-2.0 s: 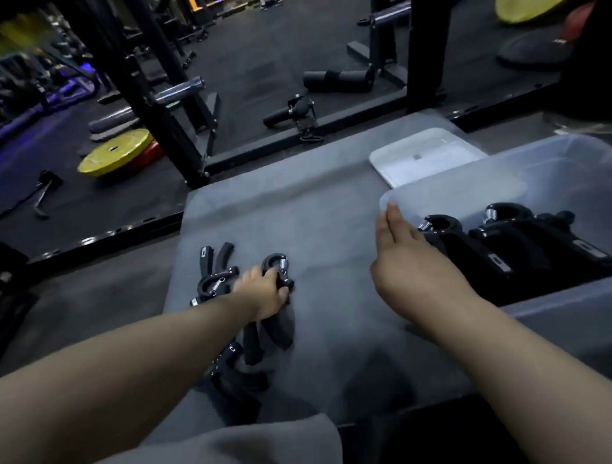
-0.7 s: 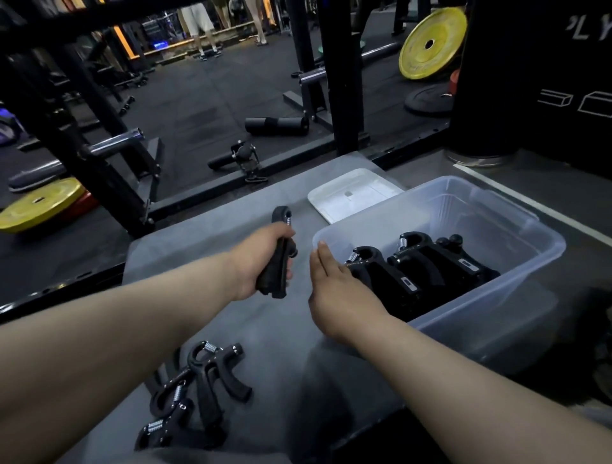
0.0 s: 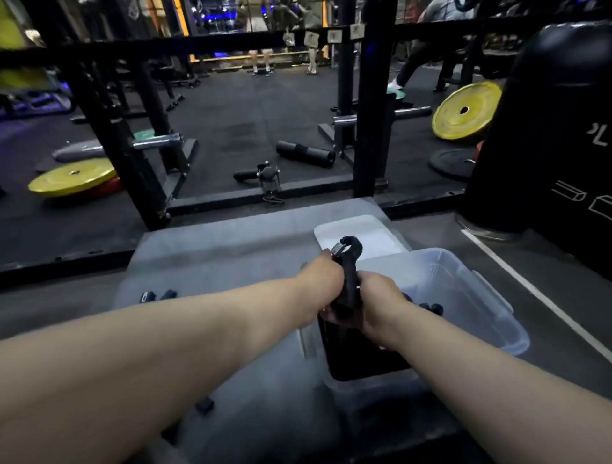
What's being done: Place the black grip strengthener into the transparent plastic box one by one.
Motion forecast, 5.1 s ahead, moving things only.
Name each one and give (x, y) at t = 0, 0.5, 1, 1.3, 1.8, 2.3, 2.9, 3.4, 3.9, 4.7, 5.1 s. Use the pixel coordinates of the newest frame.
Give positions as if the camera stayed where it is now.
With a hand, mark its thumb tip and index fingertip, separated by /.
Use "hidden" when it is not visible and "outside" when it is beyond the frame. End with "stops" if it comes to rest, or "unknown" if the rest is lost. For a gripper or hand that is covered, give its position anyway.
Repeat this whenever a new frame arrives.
black grip strengthener: (346, 277) (362, 319) (346, 324) (344, 321) (340, 324) (355, 324) stops
black grip strengthener: (156, 298) (156, 298) (156, 298) (156, 298) (156, 298) (156, 298) (156, 298) (152, 315) (181, 318) (255, 236) (322, 261)
left hand: (334, 265)/(340, 265) (339, 329)/(353, 316) (313, 303)/(329, 304) (317, 309)/(329, 314) (317, 306)/(328, 305) (284, 293)/(291, 286) (185, 322)/(183, 306) (174, 329)/(175, 321) (190, 324)/(191, 308) (260, 243)/(260, 241) (302, 266)/(310, 262)
right hand: (342, 284)/(330, 284) (365, 299)/(376, 309) (366, 309)/(367, 299) (362, 314)/(364, 305) (347, 305)/(353, 293) (303, 315)/(299, 279) (302, 313)/(296, 279) (300, 315)/(296, 282) (299, 315)/(296, 283) (296, 323)/(296, 283) (335, 246)/(323, 254)

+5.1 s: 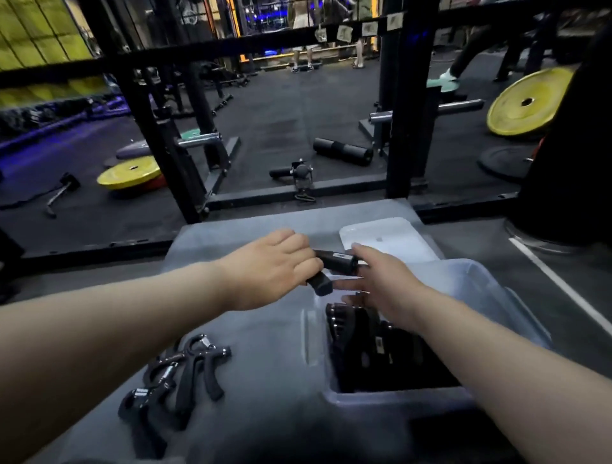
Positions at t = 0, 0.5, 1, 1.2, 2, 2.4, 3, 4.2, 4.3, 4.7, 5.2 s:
black grip strengthener: (320, 267) (438, 325) (428, 338) (424, 338) (418, 336) (419, 335) (418, 336) (435, 338) stops
left hand: (306, 269)/(317, 266) (358, 292)/(377, 260) (340, 331)/(345, 311) (338, 330)/(345, 312) (338, 328)/(344, 313) (341, 326)/(345, 311) (355, 332)/(341, 313) (300, 324)/(303, 289) (279, 324)/(279, 294) (229, 350)/(223, 333) (233, 395)/(230, 341)
right hand: (345, 251)/(333, 258) (450, 307)/(459, 320) (444, 343)/(443, 343) (440, 342)/(439, 341) (451, 338)/(449, 330) (442, 337)/(446, 331) (439, 328)/(445, 327) (317, 320)/(324, 293) (306, 323)/(315, 290) (306, 331)/(315, 290) (302, 332)/(312, 299)

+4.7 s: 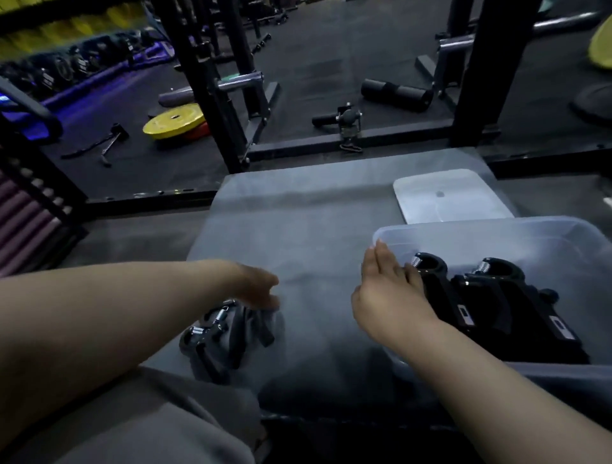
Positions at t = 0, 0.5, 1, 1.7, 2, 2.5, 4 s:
black grip strengthener: (251, 325) (253, 313) (259, 315) (272, 308) (281, 288) (400, 195) (444, 283)
left hand: (278, 299)/(271, 282) (281, 341)/(277, 290) (270, 316)/(260, 288) (290, 319)/(273, 280) (296, 283)/(293, 292) (395, 181)/(405, 182) (440, 303)/(417, 306)
right hand: (364, 287)/(374, 244) (359, 288)/(371, 254) (360, 295)/(367, 258) (362, 295)/(370, 261) (358, 291)/(365, 258) (405, 250)/(394, 227) (449, 303)/(457, 284)

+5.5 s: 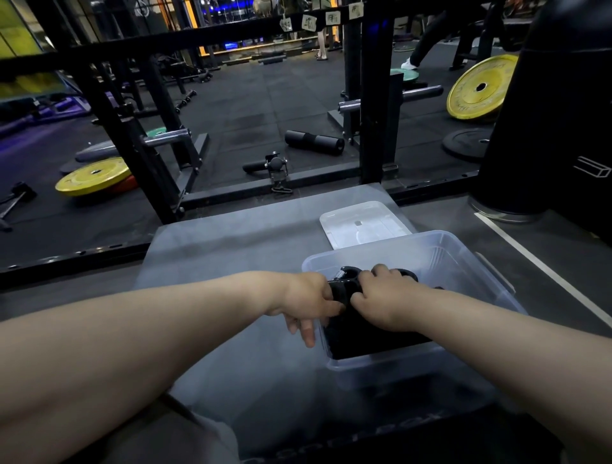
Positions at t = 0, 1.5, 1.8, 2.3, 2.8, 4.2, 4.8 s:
black grip strengthener: (346, 301) (358, 304) stops
black grip strengthener: hidden (150, 355) (151, 354) (163, 334) (202, 295) (407, 275) (415, 287)
left hand: (342, 306)/(327, 321) (179, 372)/(167, 349) (177, 367)/(173, 353) (176, 334)/(180, 333) (194, 279)/(211, 291) (411, 291)/(399, 300) (361, 279)/(362, 267)
right hand: (355, 291)/(363, 281) (302, 315)/(312, 294) (299, 313)/(310, 294) (298, 312)/(309, 295) (293, 311)/(297, 276) (411, 286)/(411, 290) (431, 283)/(430, 289)

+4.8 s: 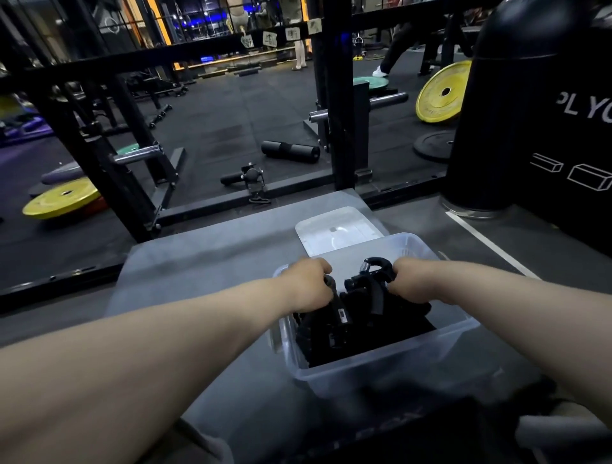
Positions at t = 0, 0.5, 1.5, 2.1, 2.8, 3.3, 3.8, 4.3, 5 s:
black grip strengthener: (327, 311) (327, 311) (320, 310) (315, 306) (325, 310) stops
black grip strengthener: (106, 455) (106, 455) (106, 455) (106, 455) (106, 455) outside (128, 460) (201, 343) (341, 259)
left hand: (327, 286)/(329, 274) (318, 304)/(322, 290) (304, 298)/(312, 291) (298, 274)/(298, 289) (154, 404)/(142, 388) (137, 437)/(117, 428) (175, 418)/(144, 424) (228, 308)/(227, 306) (336, 249)/(347, 242)
right hand: (395, 285)/(395, 291) (389, 294)/(390, 291) (326, 303)/(327, 298) (303, 292)/(313, 294) (287, 309)/(297, 281) (270, 317)/(282, 285) (272, 315)/(283, 286) (284, 302)/(285, 284) (354, 255)/(342, 229)

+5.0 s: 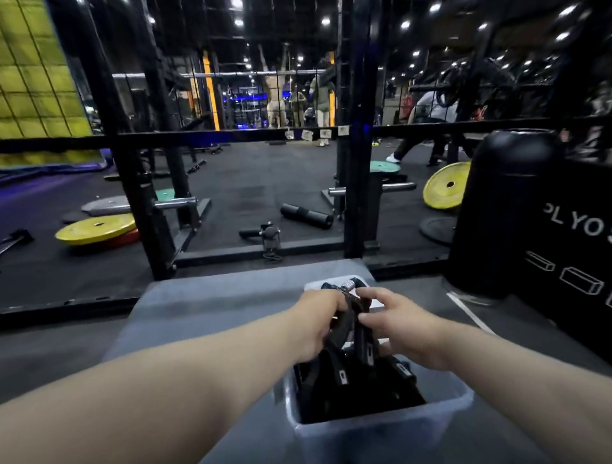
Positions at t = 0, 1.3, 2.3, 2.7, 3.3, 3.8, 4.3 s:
black grip strengthener: (351, 320) (408, 333) (411, 357) (414, 357) (410, 363) (406, 362) (403, 358)
left hand: (345, 313)/(355, 308) (359, 348)/(364, 317) (357, 361)/(366, 341) (355, 362)/(366, 342) (355, 363)/(364, 343) (355, 363)/(365, 342) (340, 348)/(344, 338)
right hand: (360, 321)/(352, 297) (382, 322)/(389, 335) (400, 354)/(400, 365) (401, 349)/(403, 355) (409, 368)/(409, 379) (408, 359)/(413, 371) (400, 342)/(412, 361)

